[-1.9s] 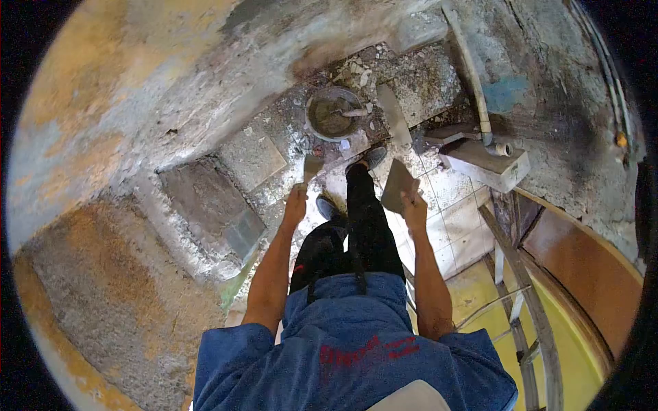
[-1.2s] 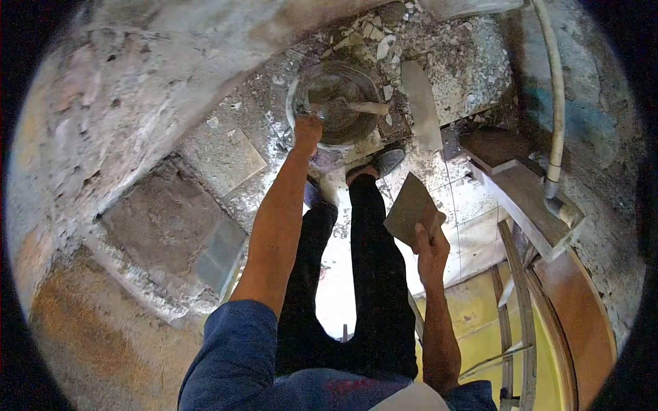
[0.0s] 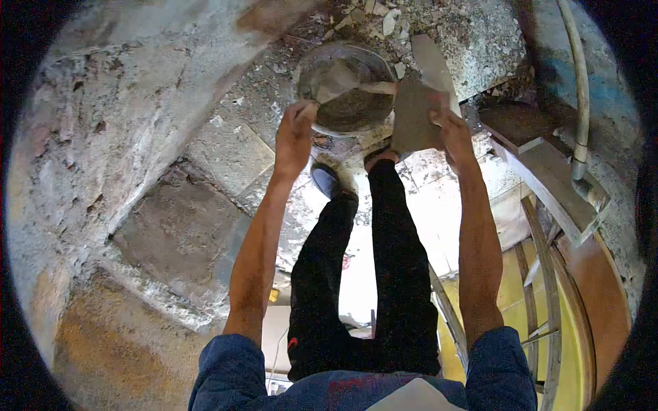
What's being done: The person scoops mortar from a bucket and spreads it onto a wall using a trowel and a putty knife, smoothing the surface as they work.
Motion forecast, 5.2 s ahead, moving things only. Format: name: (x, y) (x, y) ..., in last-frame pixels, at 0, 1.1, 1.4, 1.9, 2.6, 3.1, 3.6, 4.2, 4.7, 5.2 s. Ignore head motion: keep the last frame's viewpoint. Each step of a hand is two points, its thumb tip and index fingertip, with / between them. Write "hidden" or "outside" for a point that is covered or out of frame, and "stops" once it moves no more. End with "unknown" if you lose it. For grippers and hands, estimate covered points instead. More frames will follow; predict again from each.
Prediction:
wide flat plastering blade with red marks: (418, 116) (510, 143) hidden hidden hidden hidden hidden hidden hidden hidden
small putty knife: (329, 87) (218, 192) hidden hidden hidden hidden hidden hidden hidden hidden
left hand: (311, 115)/(309, 107) (229, 207)/(221, 178) unknown
right hand: (435, 116)/(430, 109) (559, 165)/(526, 124) unknown

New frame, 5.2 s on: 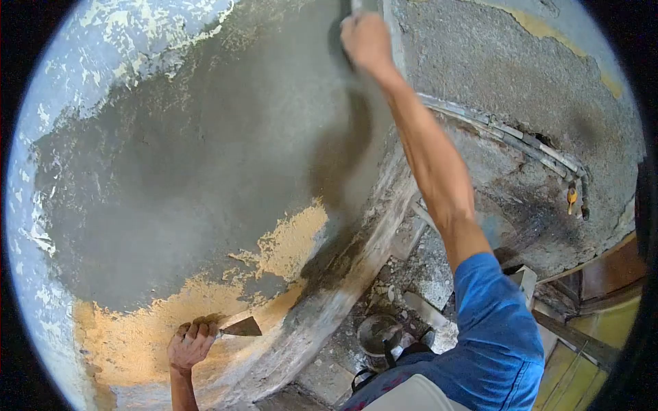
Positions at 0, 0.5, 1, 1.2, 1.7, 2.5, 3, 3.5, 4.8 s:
wide flat plastering blade with red marks: (355, 12) (370, 20) (371, 28) (402, 120) (462, 204) (416, 253) (418, 274) (412, 298) (405, 12)
small putty knife: (236, 329) (236, 329) (235, 330) (241, 324) (383, 278) (381, 280) (365, 278) (367, 288) (169, 346)
left hand: (209, 337)/(210, 326) (209, 337)/(211, 325) (208, 338)/(211, 325) (215, 334)/(217, 320) (364, 321)/(360, 301) (366, 326)/(362, 304) (356, 314)/(349, 303) (355, 313)/(365, 301) (161, 327)/(157, 328)
right hand: (347, 27)/(354, 29) (371, 26)/(379, 30) (379, 36)/(381, 37) (432, 122)/(418, 116) (488, 225)/(479, 206) (435, 275)/(424, 261) (433, 285)/(424, 273) (441, 293)/(424, 281) (415, 5)/(418, 8)

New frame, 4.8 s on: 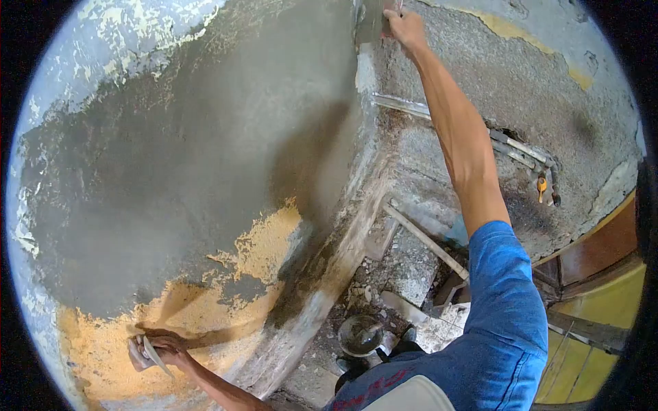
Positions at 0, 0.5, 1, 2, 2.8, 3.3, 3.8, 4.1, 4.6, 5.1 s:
wide flat plastering blade with red marks: (376, 18) (351, 23) (386, 25) (330, 33) (332, 65) (339, 84) (330, 58) (367, 58) (317, 199) (267, 191)
small putty knife: (153, 354) (160, 359) (159, 340) (155, 333) (155, 335) (155, 333) (152, 335) (154, 332) stops
right hand: (386, 11)/(389, 14) (357, 7)/(367, 13) (390, 22)/(390, 24) (351, 34)/(353, 35) (348, 80)/(349, 78) (352, 105)/(352, 98) (339, 89)/(335, 70) (376, 76)/(369, 56) (337, 198)/(324, 187) (288, 199)/(272, 182)

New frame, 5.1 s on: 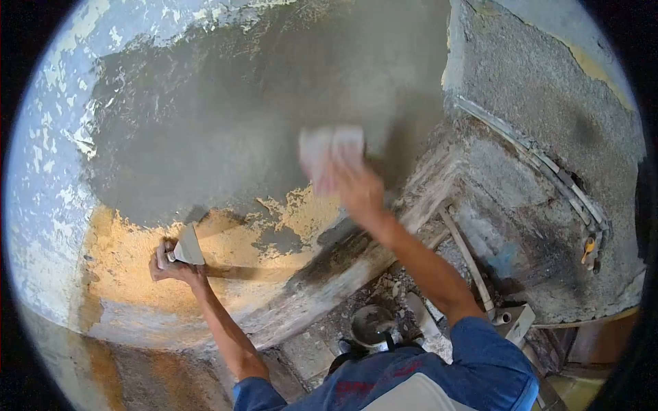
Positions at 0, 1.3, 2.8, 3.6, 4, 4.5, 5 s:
wide flat plastering blade with red marks: (331, 156) outside (442, 408) (344, 348) stops
small putty knife: (184, 248) (279, 331) (345, 365) (320, 356) stops
left hand: (160, 247)/(168, 249) (282, 353)/(278, 345) (344, 375)/(343, 376) (337, 359)/(339, 360) (331, 360)/(332, 359) stops
right hand: (348, 170)/(337, 149) outside (442, 410)/(449, 407) (374, 345)/(379, 340) (381, 329)/(377, 322) (381, 328)/(379, 321) (380, 334)/(384, 328)

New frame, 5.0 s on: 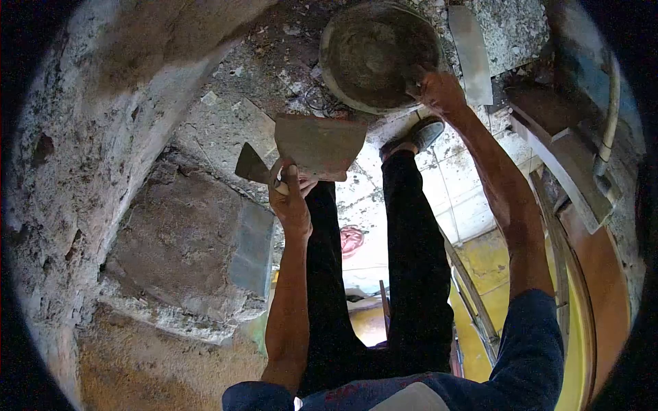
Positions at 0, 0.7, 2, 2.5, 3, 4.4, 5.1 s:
wide flat plastering blade with red marks: (320, 147) (334, 119) (407, 84) hidden hidden hidden hidden
small putty knife: (256, 169) (266, 133) (283, 94) hidden hidden hidden hidden
wooden-handled mortar trowel: (404, 74) (410, 74) hidden hidden (431, 73) stops
left hand: (293, 170)/(290, 160) (304, 139)/(302, 129) (356, 111)/(349, 91) (590, 375)/(602, 323) unknown
right hand: (410, 87)/(417, 72) (443, 102)/(439, 88) (441, 115)/(440, 93) (601, 312)/(602, 293) unknown

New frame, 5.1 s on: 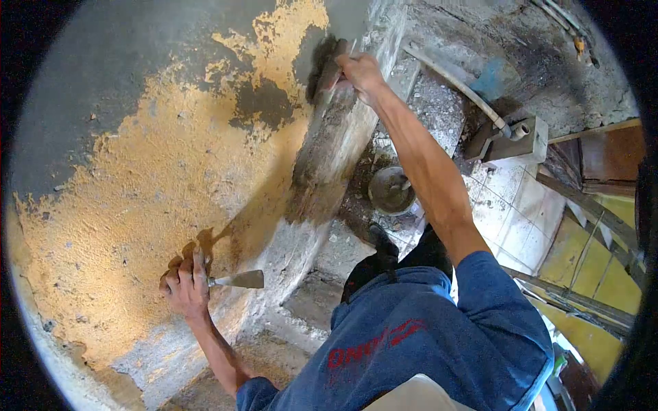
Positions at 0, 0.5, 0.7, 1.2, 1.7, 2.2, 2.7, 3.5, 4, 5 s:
wide flat plastering blade with red marks: (332, 72) (368, 46) (323, 41) (352, 53) (369, 28) (327, 63) (342, 76) (325, 29) (291, 59) (340, 32)
right hand: (338, 58)/(333, 61) (374, 38)/(373, 47) (326, 22)/(332, 35) (361, 41)/(364, 52) (387, 32)/(382, 41) (328, 55)/(327, 62) (347, 69)/(348, 73) (349, 18)/(349, 27) (316, 77)/(315, 59) (375, 44)/(364, 35)

